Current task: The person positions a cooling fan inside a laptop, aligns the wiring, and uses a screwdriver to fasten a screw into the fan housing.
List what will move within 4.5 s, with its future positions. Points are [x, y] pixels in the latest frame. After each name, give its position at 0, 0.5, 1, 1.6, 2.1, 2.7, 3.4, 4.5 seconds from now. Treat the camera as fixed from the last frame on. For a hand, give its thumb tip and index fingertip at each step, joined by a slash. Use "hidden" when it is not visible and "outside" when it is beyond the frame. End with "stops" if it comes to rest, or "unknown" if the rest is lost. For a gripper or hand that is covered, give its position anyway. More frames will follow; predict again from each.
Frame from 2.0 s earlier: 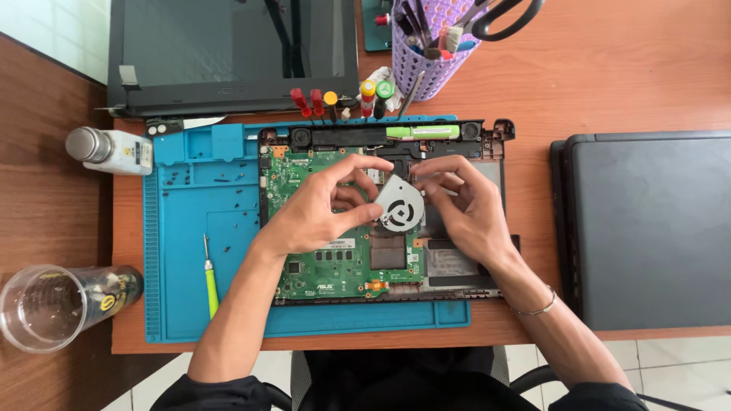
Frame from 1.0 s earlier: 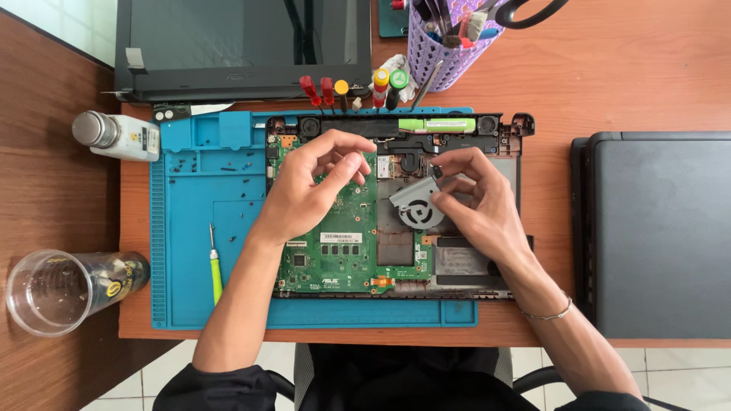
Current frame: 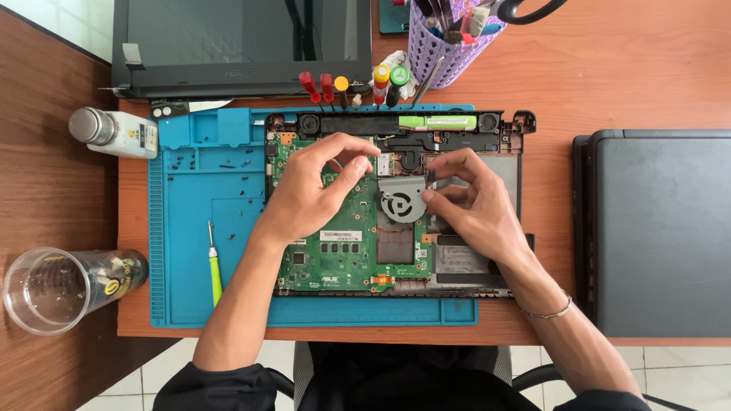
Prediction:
silver laptop cooling fan: [403, 200] [419, 212] [416, 197] [414, 192] [414, 190] [414, 190] [407, 191] [399, 196]
left hand: [366, 161]/[376, 153] [370, 165]/[376, 155] [364, 167]/[379, 158] [375, 182]/[392, 172] [381, 197]/[394, 176] [382, 202]/[398, 170] [377, 198]/[389, 165] [367, 190]/[379, 163]
right hand: [425, 195]/[432, 168] [427, 190]/[429, 162] [433, 184]/[433, 158] [433, 185]/[436, 157] [435, 184]/[435, 155] [435, 182]/[435, 153] [427, 193]/[424, 154] [428, 197]/[423, 157]

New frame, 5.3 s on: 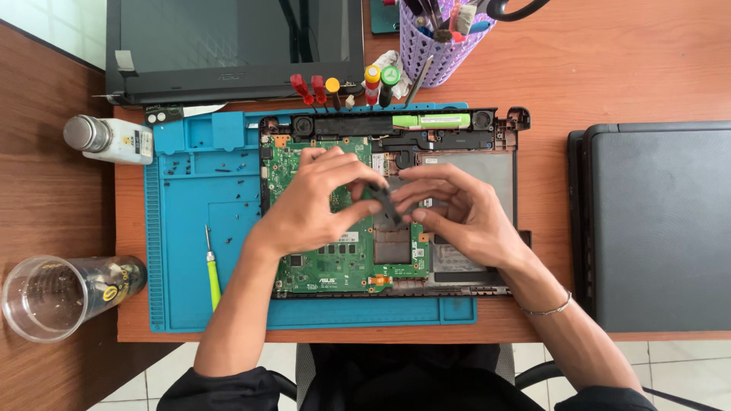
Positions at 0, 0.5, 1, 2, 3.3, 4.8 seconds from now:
silver laptop cooling fan: [385, 204] [388, 211] [395, 195] [395, 191] [396, 194] [385, 200]
left hand: [381, 213]/[384, 188] [366, 208]/[383, 197] [374, 191]/[378, 169] [359, 173]/[374, 165] [378, 199]/[378, 183] [374, 183]/[378, 174]
right hand: [415, 217]/[403, 175] [408, 219]/[402, 164] [414, 209]/[414, 148] [417, 199]/[410, 164] [414, 212]/[403, 182] [438, 180]/[434, 151]

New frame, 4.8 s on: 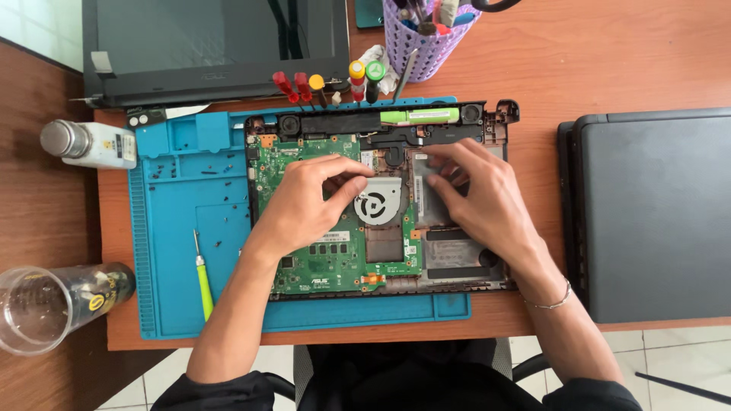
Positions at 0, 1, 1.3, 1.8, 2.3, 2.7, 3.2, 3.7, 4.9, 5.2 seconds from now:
silver laptop cooling fan: [378, 200] [381, 204] [383, 204] [382, 204] [382, 206] [400, 192] [396, 194] [394, 200] [392, 191] [386, 186]
left hand: [366, 183]/[369, 173] [370, 185]/[372, 177] [370, 186]/[372, 179] [370, 187]/[374, 177] [365, 184]/[366, 173] [348, 155]/[346, 155] [346, 154]/[345, 154] [343, 153]/[344, 152] [366, 185]/[366, 173] [362, 178]/[360, 166]
right hand: [430, 177]/[426, 148] [434, 175]/[423, 150] [427, 184]/[423, 157] [407, 220]/[398, 173] [386, 235]/[387, 177] [408, 221]/[404, 164] [406, 223]/[396, 165] [405, 227]/[388, 170] [399, 211]/[408, 175] [396, 227]/[391, 151]

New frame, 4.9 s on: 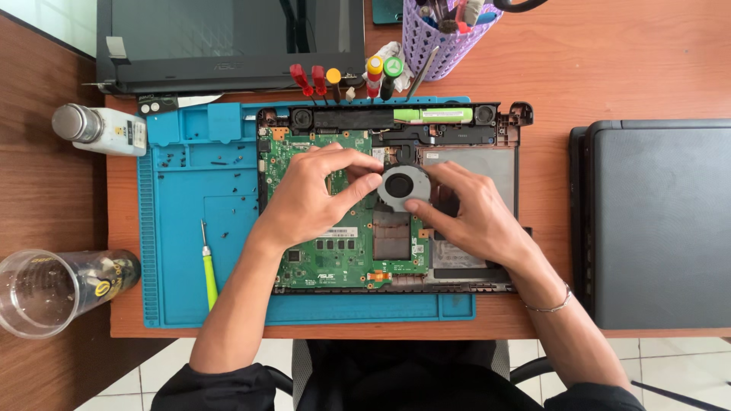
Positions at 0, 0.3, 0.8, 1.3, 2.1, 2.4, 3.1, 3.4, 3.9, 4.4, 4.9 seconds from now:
left hand: [379, 181]/[379, 169] [374, 173]/[373, 162] [374, 178]/[375, 166] [378, 183]/[376, 172] [367, 179]/[385, 143] [367, 173]/[391, 146] [363, 168]/[381, 144] [365, 168]/[379, 147] [367, 168]/[379, 152] [374, 180]/[380, 163] [373, 175]/[379, 172]
right hand: [409, 209]/[419, 173] [406, 225]/[406, 148] [406, 216]/[408, 154] [402, 220]/[408, 161] [414, 224]/[412, 171] [418, 225]/[418, 181] [419, 222]/[441, 213] [418, 218]/[437, 209] [423, 228]/[439, 209] [427, 224]/[444, 213] [427, 217]/[446, 211]

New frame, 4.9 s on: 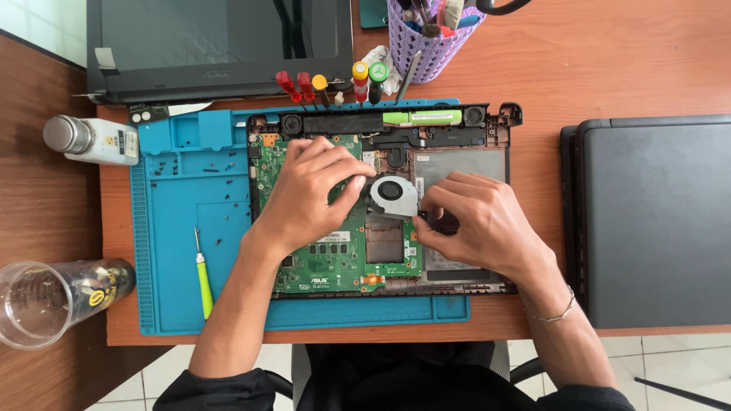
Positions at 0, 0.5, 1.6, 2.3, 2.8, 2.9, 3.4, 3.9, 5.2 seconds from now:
left hand: [362, 180]/[369, 176] [363, 181]/[366, 178] [367, 198]/[368, 181] [363, 194]/[369, 177] [363, 186]/[367, 175] [364, 187]/[367, 174] [363, 185]/[366, 176] [362, 190]/[364, 178] [361, 197]/[359, 181]
right hand: [417, 220]/[436, 213] [412, 224]/[432, 215] [395, 244]/[403, 233] [403, 228]/[400, 171] [398, 225]/[401, 177] [401, 225]/[400, 177] [400, 223]/[400, 177] [406, 218]/[408, 179] [398, 221]/[386, 187]

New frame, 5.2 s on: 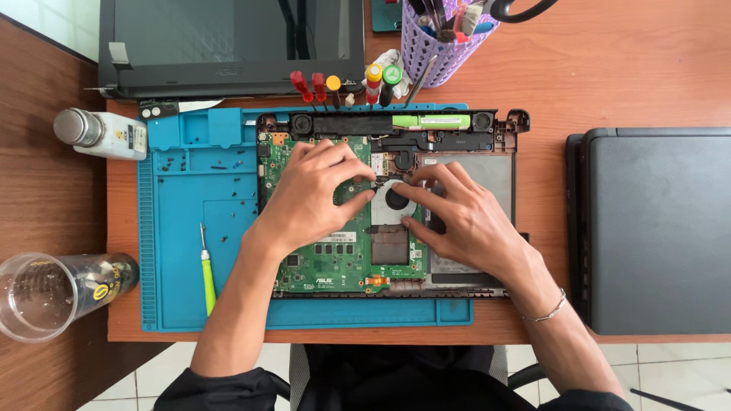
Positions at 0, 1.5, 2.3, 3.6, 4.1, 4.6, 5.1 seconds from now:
left hand: [369, 197]/[368, 181] [366, 186]/[364, 179] [382, 193]/[387, 169] [373, 208]/[374, 187] [379, 213]/[380, 189] [377, 205]/[374, 196] [367, 208]/[360, 200]

